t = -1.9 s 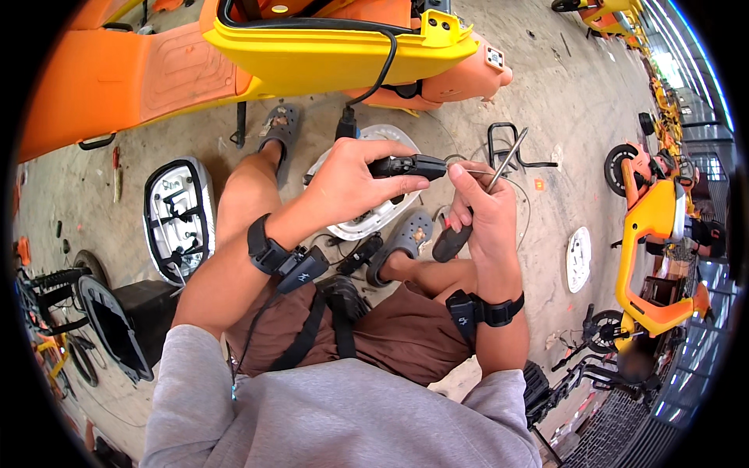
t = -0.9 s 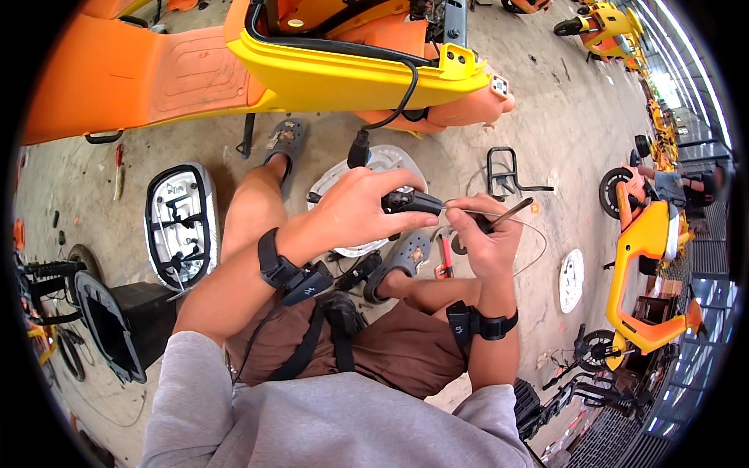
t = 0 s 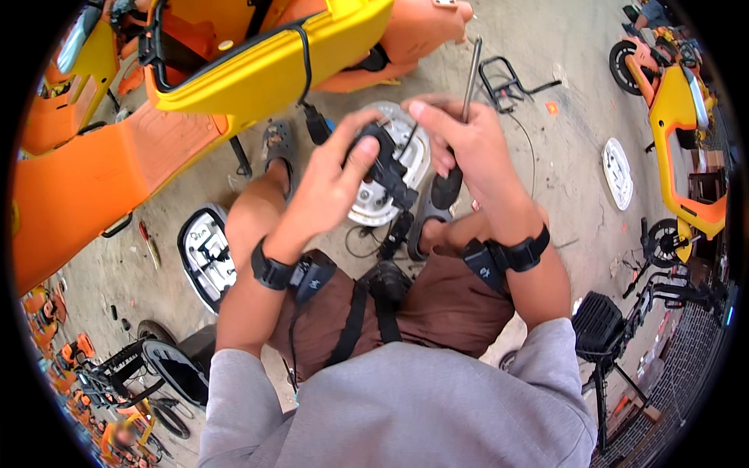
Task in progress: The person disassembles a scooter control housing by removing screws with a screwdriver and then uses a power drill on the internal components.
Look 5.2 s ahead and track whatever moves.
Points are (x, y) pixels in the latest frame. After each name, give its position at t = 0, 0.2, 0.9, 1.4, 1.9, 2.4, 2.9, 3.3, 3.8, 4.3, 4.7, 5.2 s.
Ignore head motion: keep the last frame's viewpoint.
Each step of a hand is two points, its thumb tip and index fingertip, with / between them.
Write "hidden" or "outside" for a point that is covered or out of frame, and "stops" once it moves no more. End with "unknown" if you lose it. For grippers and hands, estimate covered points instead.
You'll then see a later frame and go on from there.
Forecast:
black brake lever with cable: (384, 164) (371, 151) (344, 159) (361, 146) (363, 141) (371, 125) (395, 135) (376, 140) (380, 147) (377, 153) (376, 157) (386, 169)
screwdriver with black and red handle: (456, 146) (462, 149) (448, 163) (432, 159) (434, 157) (426, 134) (448, 144) (471, 156) (477, 145) (466, 151) (469, 158) (456, 161)
left hand: (375, 139)/(382, 120) (351, 120)/(369, 113) (329, 120)/(363, 115) (340, 121)/(369, 115) (344, 126)/(374, 119) (359, 151)/(319, 80) (376, 152)/(379, 114) (376, 157)/(371, 112) (373, 159)/(377, 115) (369, 173)/(382, 145) (365, 182)/(373, 155) (377, 183)/(388, 139)
right hand: (420, 109)/(411, 114) (434, 112)/(414, 107) (418, 120)/(398, 119) (382, 176)/(381, 135) (382, 167)/(381, 136) (385, 149)/(389, 125) (392, 155)/(394, 130) (458, 122)/(433, 98) (470, 104)/(456, 82) (464, 89)/(442, 89) (447, 113)/(435, 95) (407, 163)/(398, 146)

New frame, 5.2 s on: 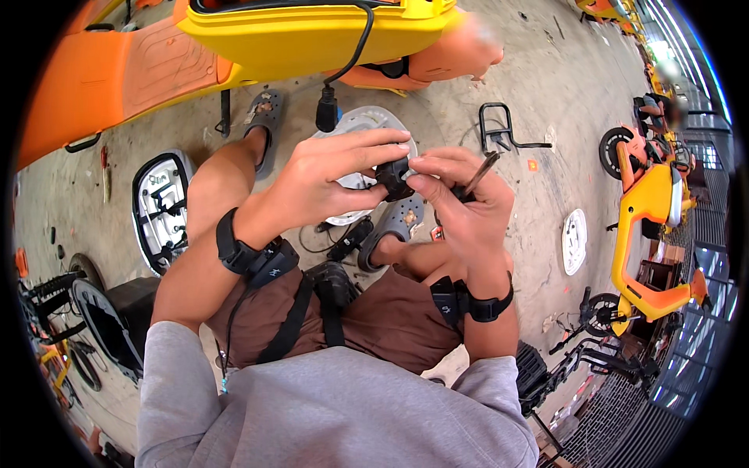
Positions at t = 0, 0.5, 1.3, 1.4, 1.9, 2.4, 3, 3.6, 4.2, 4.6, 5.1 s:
black brake lever with cable: (393, 178) (393, 180) (393, 179) (392, 178) (386, 173) (387, 178) (388, 169) (381, 165) (384, 166) stops
screwdriver with black and red handle: (463, 193) (460, 193) (462, 197) (462, 197) (458, 187) (454, 185) (455, 187) (447, 186) (450, 185) stops
left hand: (375, 187)/(407, 151) (377, 190)/(403, 152) (382, 187)/(404, 157) (383, 188)/(404, 156) (378, 183)/(400, 151) (378, 188)/(398, 161) (372, 181)/(394, 147) (367, 177)/(393, 139) (371, 175)/(392, 145) stops
right hand: (416, 180)/(416, 161) (419, 180)/(417, 163) (423, 182)/(418, 168) (422, 178)/(416, 166) (413, 177)/(412, 163) (409, 184)/(411, 168) (406, 179)/(408, 159) (401, 174)/(400, 155) (404, 172)/(406, 156) (406, 175)/(410, 160) (408, 179)/(412, 160)

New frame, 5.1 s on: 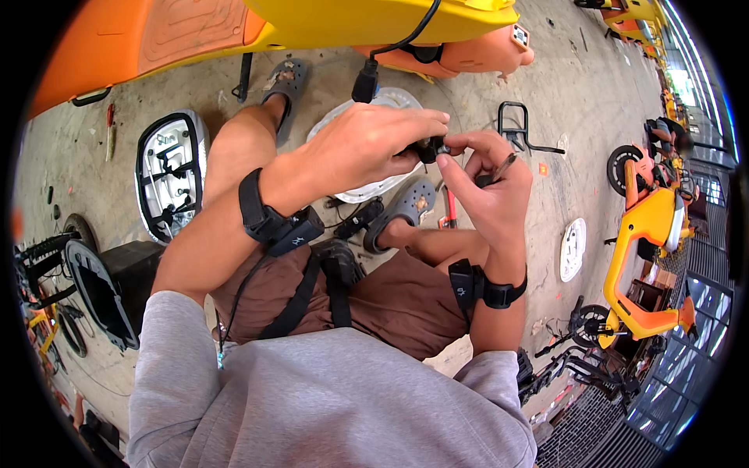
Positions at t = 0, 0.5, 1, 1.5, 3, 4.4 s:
screwdriver with black and red handle: (489, 179) (492, 174) (494, 176) (495, 172) (467, 168) (460, 166)
left hand: (406, 158)/(439, 129) (407, 161)/(437, 132) (411, 159)/(436, 134) (409, 159)/(434, 133) (402, 157)/(429, 132) (402, 157)/(423, 132)
right hand: (445, 163)/(451, 145) (446, 158)/(451, 143) (446, 160)/(453, 147) (446, 156)/(452, 147) (435, 153)/(441, 144) (431, 153)/(439, 145)

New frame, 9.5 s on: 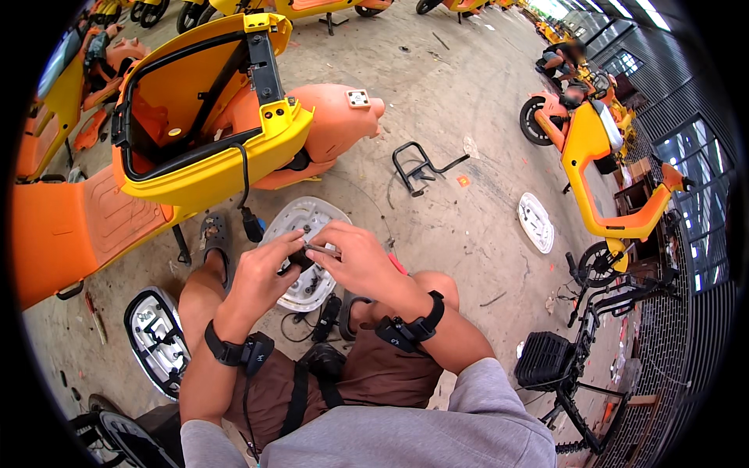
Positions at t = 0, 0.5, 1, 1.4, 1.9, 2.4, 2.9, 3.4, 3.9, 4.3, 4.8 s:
black brake lever with cable: (300, 259) (300, 260) (308, 253) (310, 233) (328, 205) (526, 214) (401, 208) (334, 256) (368, 278) (367, 286) (353, 294)
screwdriver with black and red handle: (332, 254) (329, 252) (347, 240) (503, 281) (433, 402) (419, 398) (406, 404) (406, 392) (409, 385) (418, 389) (418, 389)
left hand: (296, 266)/(299, 244) (298, 269)/(302, 245) (298, 256)/(298, 224) (297, 232)/(291, 201) (313, 199)/(305, 168) (528, 191)/(509, 145) (377, 227)/(376, 220) (332, 242)/(336, 240) (363, 266)/(360, 254) (362, 272)/(356, 255) (344, 283)/(341, 268)
right hand: (312, 254)/(317, 248) (312, 254)/(318, 244) (333, 216)/(330, 215) (502, 229)/(489, 227) (415, 386)/(414, 391) (405, 387)/(404, 391) (397, 403)/(397, 408) (410, 385)/(407, 391) (413, 380)/(411, 380) (460, 312)/(447, 311) (594, 299)/(573, 303)

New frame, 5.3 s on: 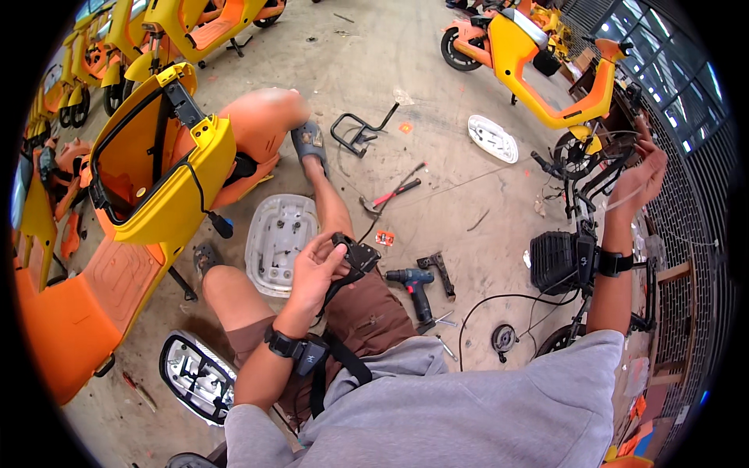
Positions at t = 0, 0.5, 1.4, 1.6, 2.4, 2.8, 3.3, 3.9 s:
black brake lever with cable: (356, 257) (318, 258) (264, 254) (267, 253) (265, 227) (281, 220) (282, 225) (297, 241)
left hand: (342, 248)/(339, 235) (308, 246)/(309, 233) (248, 245)/(255, 237) (249, 245)/(253, 238) (246, 220)/(241, 216) (266, 220)/(253, 204) (269, 228)/(257, 206) (282, 240)/(281, 225)
right hand: (662, 152)/(640, 141) (630, 167)/(631, 163) (624, 229)/(609, 233) (661, 192)/(662, 190) (405, 157)/(416, 148) (299, 226)/(287, 228) (294, 220)/(288, 224) (308, 222)/(295, 226)

